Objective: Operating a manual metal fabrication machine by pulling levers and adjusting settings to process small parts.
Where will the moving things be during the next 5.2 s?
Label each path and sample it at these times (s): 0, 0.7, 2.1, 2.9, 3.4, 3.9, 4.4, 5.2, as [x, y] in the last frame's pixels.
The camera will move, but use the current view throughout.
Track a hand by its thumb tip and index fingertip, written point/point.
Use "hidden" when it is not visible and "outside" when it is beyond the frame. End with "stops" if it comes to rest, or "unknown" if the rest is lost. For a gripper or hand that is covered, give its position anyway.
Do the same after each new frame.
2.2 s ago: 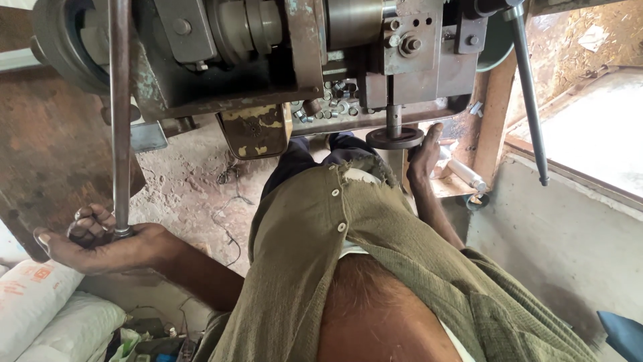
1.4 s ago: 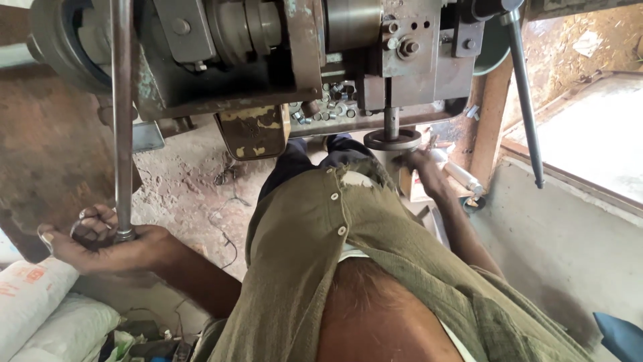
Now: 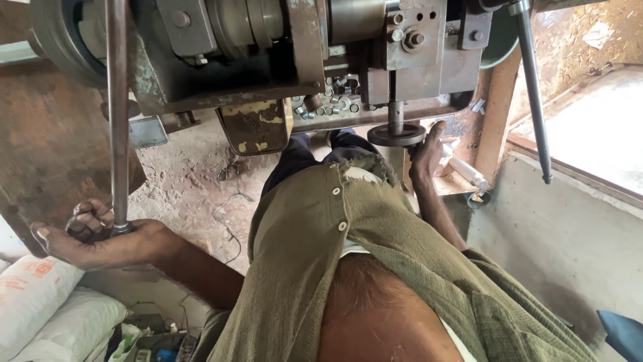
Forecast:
right hand: [445, 127]/[412, 138] [378, 137]/[384, 130] [427, 129]/[406, 135] [418, 130]/[399, 143] [395, 151]/[386, 150] [392, 149]/[389, 151] [409, 142]/[399, 150] [442, 125]/[409, 138]

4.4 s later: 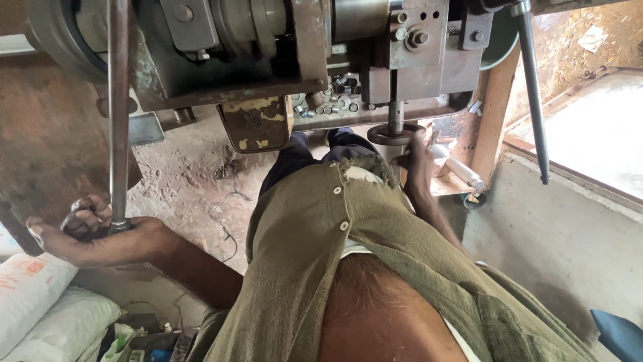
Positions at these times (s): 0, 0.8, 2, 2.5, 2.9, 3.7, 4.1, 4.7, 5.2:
left hand: [54, 244]/[30, 216] [53, 247]/[31, 216] [58, 241]/[26, 222] [52, 248]/[32, 218] [56, 246]/[27, 221] [65, 247]/[28, 225] [91, 233]/[54, 228] [48, 246]/[24, 221] [58, 245]/[25, 220]
right hand: [407, 142]/[397, 150] [440, 126]/[407, 138] [400, 148]/[397, 144] [431, 131]/[409, 146] [447, 125]/[419, 147] [391, 139]/[388, 142] [385, 140]/[373, 133] [377, 144]/[377, 139] [441, 125]/[409, 136]

